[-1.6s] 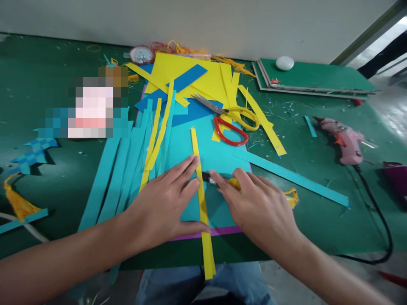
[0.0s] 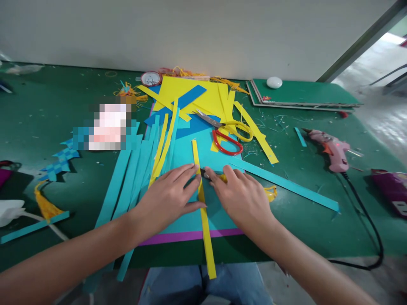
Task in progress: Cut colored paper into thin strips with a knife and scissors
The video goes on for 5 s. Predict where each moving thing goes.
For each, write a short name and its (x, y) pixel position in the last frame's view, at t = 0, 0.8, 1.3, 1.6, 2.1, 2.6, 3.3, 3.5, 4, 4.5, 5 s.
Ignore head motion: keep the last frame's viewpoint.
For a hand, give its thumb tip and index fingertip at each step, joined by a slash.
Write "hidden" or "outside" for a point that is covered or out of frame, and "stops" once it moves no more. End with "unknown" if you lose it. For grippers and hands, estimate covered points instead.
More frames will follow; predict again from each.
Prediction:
yellow utility knife: (225, 179) (224, 180) (226, 181) (225, 180) (224, 174) (220, 163) (228, 146) (235, 153) (232, 156) stops
yellow paper strip: (203, 208) (202, 207) (203, 207) (204, 207) (204, 206) (204, 206) (203, 206) (203, 207) (193, 183) (198, 183) (193, 156)
left hand: (202, 204)/(199, 179) (203, 203)/(199, 181) (204, 206)/(198, 181) (203, 205)/(198, 182) (204, 205)/(198, 183) (205, 205)/(195, 185) (205, 206)/(196, 183) (204, 206)/(198, 178) (185, 171)/(188, 164) (183, 173)/(187, 168) (185, 170)/(186, 172)
right hand: (218, 183)/(208, 168) (219, 184)/(207, 168) (226, 185)/(209, 169) (224, 184)/(208, 169) (221, 178)/(207, 163) (214, 168)/(205, 153) (211, 143)/(208, 132) (219, 149)/(215, 137) (199, 175)/(207, 161) (207, 196)/(207, 198) (196, 181)/(205, 186)

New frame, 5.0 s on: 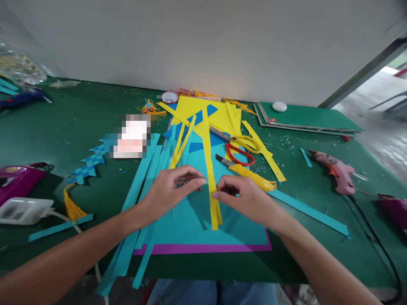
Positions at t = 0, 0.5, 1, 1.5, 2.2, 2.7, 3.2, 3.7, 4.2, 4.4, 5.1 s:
scissors with red and yellow handles: (233, 141) (233, 141) (233, 141) (233, 141) (233, 141) (233, 141) (248, 134) (244, 164) (243, 167) stops
yellow paper strip: (211, 169) (224, 159) (211, 192) (211, 198) (151, 185) (145, 177) (148, 179) (138, 179) (132, 171) stops
yellow paper strip: (207, 161) (190, 144) (211, 166) (207, 168) stops
left hand: (205, 182)/(204, 183) (196, 168)/(191, 172) (210, 195)/(208, 201) (212, 202)/(204, 207) (198, 191)/(197, 189) (192, 182)/(188, 179) (191, 180)/(187, 180) (188, 176)/(184, 175) (182, 173)/(182, 167) stops
right hand: (213, 193)/(221, 198) (212, 188)/(219, 197) (215, 175)/(214, 177) (213, 175)/(224, 190) (216, 184)/(212, 186) (248, 144)/(249, 140) (252, 141)/(253, 123) (253, 167)/(248, 137) (255, 169)/(249, 140) (251, 171)/(246, 142) (250, 171)/(246, 143)

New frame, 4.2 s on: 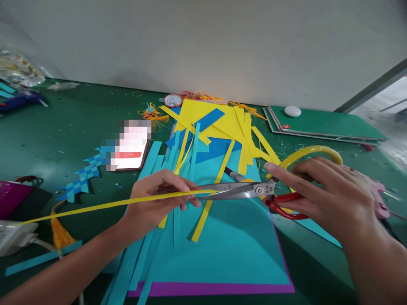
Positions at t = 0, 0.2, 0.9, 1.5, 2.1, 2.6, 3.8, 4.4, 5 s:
scissors with red and yellow handles: (263, 191) (260, 191) (259, 190) (257, 190) (258, 191) (255, 192) (254, 188) stops
yellow paper strip: (127, 202) (127, 200) (125, 199) (126, 200) (129, 198) (130, 196) (130, 195) (129, 195) (132, 193)
right hand: (277, 193)/(275, 163) (272, 195)/(271, 164) (271, 194)/(270, 165) (269, 197)/(267, 167) (270, 197)/(265, 169) (268, 196)/(265, 165) (264, 196)/(264, 162) (264, 195)/(264, 162) (260, 195)/(262, 163)

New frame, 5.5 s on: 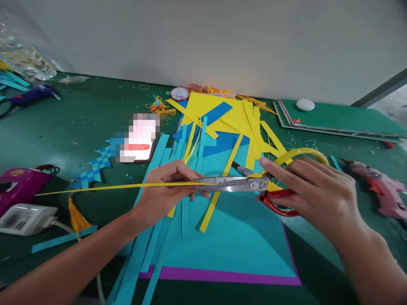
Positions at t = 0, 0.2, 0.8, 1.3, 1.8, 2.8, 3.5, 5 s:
scissors with red and yellow handles: (256, 185) (255, 185) (255, 186) (253, 188) (252, 188) (249, 189) (249, 179) (261, 184)
yellow paper strip: (145, 185) (147, 186) (150, 186) (152, 184) (151, 188) (155, 194) (157, 189) (157, 187)
left hand: (200, 186)/(197, 184) (201, 186)/(196, 185) (202, 186)/(199, 186) (204, 187)/(199, 188) (206, 189)/(199, 188) (207, 191)/(200, 191) (214, 194)/(211, 195) (206, 190)/(201, 188)
right hand: (266, 192)/(267, 158) (265, 192)/(265, 161) (266, 188)/(267, 164) (266, 192)/(266, 165) (261, 193)/(260, 159) (261, 191)/(258, 167) (241, 196)/(242, 172) (255, 194)/(260, 166)

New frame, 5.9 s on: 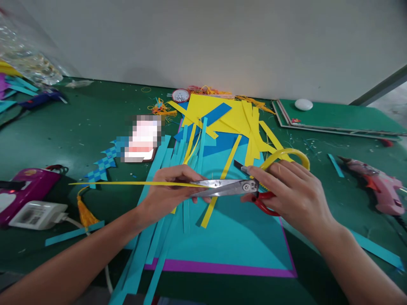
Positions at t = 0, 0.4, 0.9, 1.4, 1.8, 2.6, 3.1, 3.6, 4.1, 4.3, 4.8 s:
scissors with red and yellow handles: (249, 186) (249, 187) (249, 185) (249, 185) (249, 185) (259, 172) (255, 173) (249, 182) stops
yellow paper strip: (158, 184) (157, 183) (157, 183) (156, 184) (158, 183) (165, 181) stops
right hand: (249, 186)/(249, 174) (246, 191)/(249, 173) (248, 188)/(250, 169) (248, 187)/(250, 172) (250, 187)/(251, 174) (243, 190)/(252, 169) (248, 186)/(248, 169) (244, 194)/(247, 166) (247, 189)/(248, 172) stops

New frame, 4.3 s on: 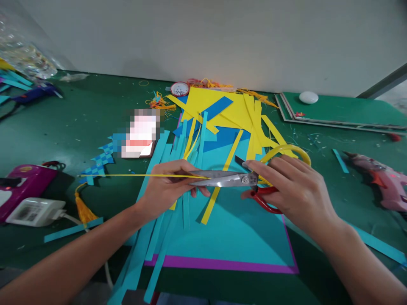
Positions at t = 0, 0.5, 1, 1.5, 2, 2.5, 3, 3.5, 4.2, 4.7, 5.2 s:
scissors with red and yellow handles: (249, 180) (248, 180) (248, 179) (247, 180) (272, 161) (268, 155) (270, 155) (263, 162) (262, 165) (277, 156) (277, 155)
yellow paper strip: (162, 175) (162, 176) (164, 172) (169, 170) (180, 171) (183, 146) (199, 177) (222, 152) (219, 146) (198, 175) (195, 176)
yellow paper strip: (223, 173) (223, 173) (223, 173) (223, 173) (223, 173) (223, 173) (223, 173) (237, 159) (226, 149) (207, 175) (207, 175)
left hand: (204, 180)/(205, 179) (205, 179)/(205, 179) (205, 179)/(205, 178) (205, 180)/(204, 180) (204, 178)/(203, 181) (189, 150)/(199, 154) (219, 167)/(220, 149) (213, 191)/(226, 172) (198, 185)/(210, 175) (202, 182)/(203, 171) (210, 179)/(199, 173)
right hand: (246, 188)/(250, 168) (247, 187)/(248, 170) (246, 189)/(250, 171) (243, 192)/(250, 171) (255, 179)/(260, 157) (263, 165)/(268, 145) (266, 159)/(273, 139) (258, 165)/(263, 146) (265, 172)/(262, 147) (281, 163)/(284, 142) (280, 161)/(287, 139)

